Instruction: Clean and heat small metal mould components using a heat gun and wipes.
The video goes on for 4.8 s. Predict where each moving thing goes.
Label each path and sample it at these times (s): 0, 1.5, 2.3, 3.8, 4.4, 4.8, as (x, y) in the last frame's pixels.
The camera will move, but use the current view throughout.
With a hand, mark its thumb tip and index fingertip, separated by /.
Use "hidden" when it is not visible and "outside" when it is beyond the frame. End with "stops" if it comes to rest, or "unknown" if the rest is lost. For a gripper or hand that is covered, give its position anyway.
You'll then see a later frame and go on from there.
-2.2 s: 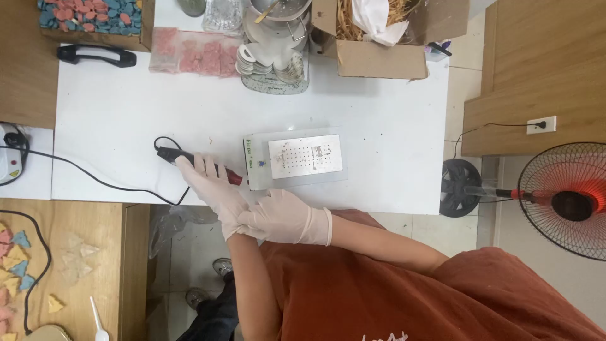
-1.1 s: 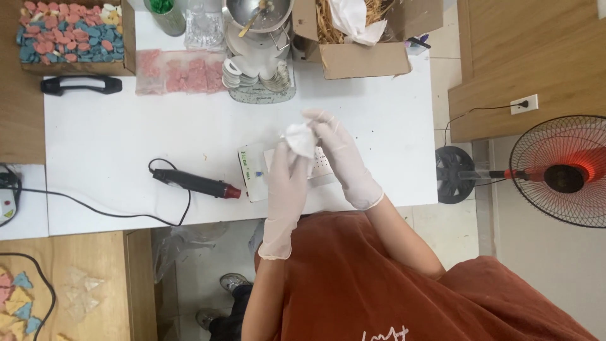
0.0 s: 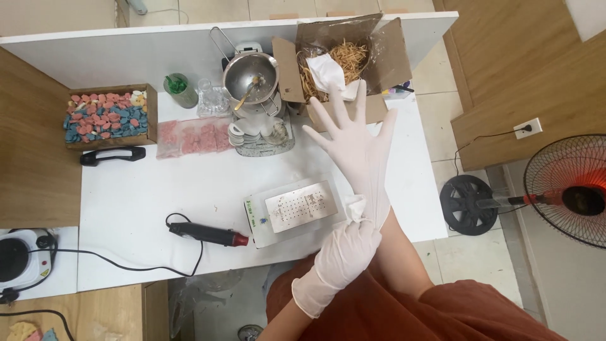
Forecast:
black heat gun with red nozzle: (207, 234) (207, 234) (191, 227) (228, 224) (217, 207) (211, 203)
crumpled white wipe: (356, 207) (278, 197) (343, 233) (374, 205) (357, 193) (352, 191)
left hand: (368, 239)/(366, 240) (297, 231)/(293, 221) (173, 216)/(169, 223) (194, 226)/(196, 215) (180, 212)/(191, 199) (178, 206)/(184, 194)
right hand: (396, 107)/(363, 80) (289, 200)/(279, 202) (345, 217)/(337, 216) (378, 194)/(371, 189) (363, 182)/(355, 178) (356, 179)/(350, 176)

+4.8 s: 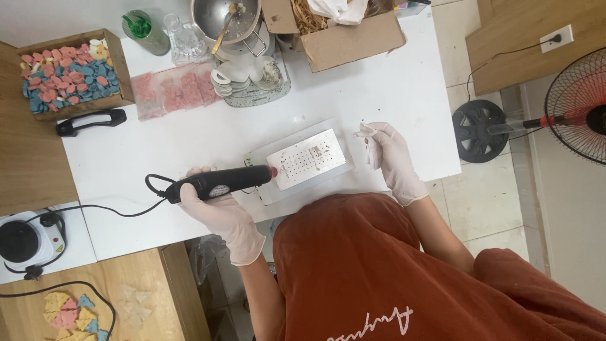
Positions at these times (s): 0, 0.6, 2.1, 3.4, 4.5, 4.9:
crumpled white wipe: (369, 145) (363, 145) (362, 143) (331, 151) stops
right hand: (373, 131)/(366, 128) (370, 131)/(361, 128) (367, 129)/(358, 128) (331, 151)/(330, 148) (333, 146)/(331, 143) (337, 146)/(334, 142)

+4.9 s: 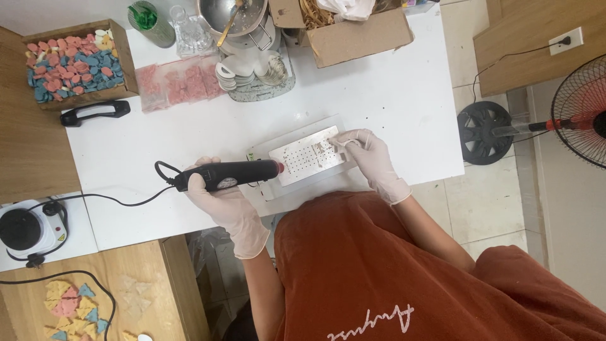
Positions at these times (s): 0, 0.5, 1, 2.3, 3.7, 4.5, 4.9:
black heat gun with red nozzle: (228, 174) (218, 176) (204, 185) (218, 180) (217, 181) stops
crumpled white wipe: (340, 146) (302, 139) (277, 178) (327, 185) (328, 176) (328, 172) (297, 153)
left hand: (194, 179)/(198, 164) (182, 183)/(190, 167) (166, 196)/(168, 180) (182, 188)/(184, 174) (184, 188)/(185, 174) (180, 186)/(183, 174) (176, 189)/(180, 175)
right hand: (343, 143)/(339, 139) (309, 147)/(302, 137) (297, 181)/(276, 171) (331, 172)/(318, 175) (330, 171)/(321, 167) (330, 167)/(320, 166) (304, 159)/(293, 149)

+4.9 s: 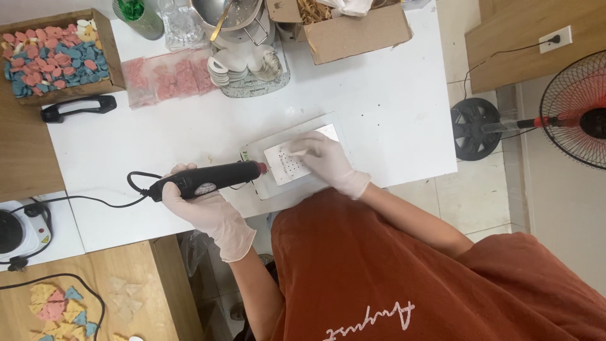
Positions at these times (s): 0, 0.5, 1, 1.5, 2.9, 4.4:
black heat gun with red nozzle: (208, 179) (202, 187) (197, 196) (208, 192) (212, 196) (226, 189)
crumpled white wipe: (294, 152) (275, 172) (273, 167) (266, 143) (276, 144) (279, 145)
left hand: (169, 187)/(173, 172) (166, 197)/(171, 180) (161, 208)/(167, 189) (169, 202)/(175, 183) (163, 216)/(178, 201) (179, 206)/(191, 194)
right hand: (301, 157)/(290, 147) (295, 186)/(275, 179) (295, 180)/(271, 171) (283, 155)/(264, 148) (293, 160)/(271, 154) (290, 153)/(275, 149)

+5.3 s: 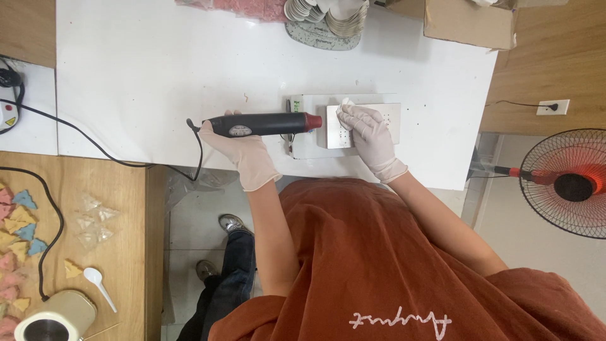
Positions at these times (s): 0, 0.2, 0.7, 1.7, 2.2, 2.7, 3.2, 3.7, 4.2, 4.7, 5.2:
black heat gun with red nozzle: (262, 124) (260, 118) (261, 120) (236, 156) (228, 168) (226, 162) (230, 151) (234, 131) (204, 150) (206, 152) (210, 155)
crumpled white wipe: (345, 108) (345, 107) (344, 107) hidden hidden hidden (305, 101) (312, 101) (299, 108) (290, 113) (299, 156)
left hand: (203, 124)/(216, 116) (202, 118)/(214, 109) (205, 118)/(216, 110) (177, 163)/(192, 153) (170, 183)/(185, 169) (173, 177)/(189, 162) (180, 162)/(194, 147) (185, 138)/(198, 121) (148, 172)/(165, 152) (149, 178)/(164, 156) (151, 178)/(167, 158)
right hand: (349, 124)/(340, 113) (350, 124)/(340, 112) (346, 124)/(338, 113) (314, 140)/(316, 138) (302, 144)/(301, 144) (303, 103)/(298, 98) (312, 106)/(309, 102) (316, 109)/(310, 107) (302, 112)/(300, 110) (300, 126)/(297, 125) (307, 162)/(300, 155)

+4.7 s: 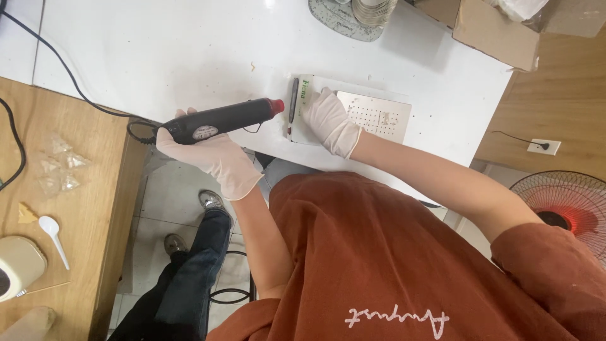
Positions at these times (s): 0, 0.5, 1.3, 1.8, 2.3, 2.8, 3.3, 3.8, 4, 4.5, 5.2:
black heat gun with red nozzle: (222, 120) (226, 123) (281, 116) (337, 128) (351, 139) (371, 106) (365, 92) (362, 88) (368, 88) (371, 92) (385, 90)
crumpled white wipe: (311, 98) (313, 143) (393, 157) (410, 157) (431, 165) (412, 158) (406, 151) (407, 152) stops
left hand: (159, 136)/(177, 117) (162, 135)/(181, 119) (217, 108)/(228, 97) (292, 120)/(298, 104) (312, 129)/(314, 115) (344, 80)/(353, 69) (344, 67)/(344, 52) (346, 65)/(344, 49) (352, 64)/(350, 50) (355, 69)/(353, 54) (372, 64)/(373, 54)
right hand: (319, 113)/(316, 111) (321, 151)/(315, 142) (399, 152)/(399, 147) (427, 152)/(414, 146) (435, 163)/(426, 150) (421, 157)/(414, 145) (414, 150)/(405, 139) (413, 151)/(404, 141) (415, 151)/(407, 138) stops

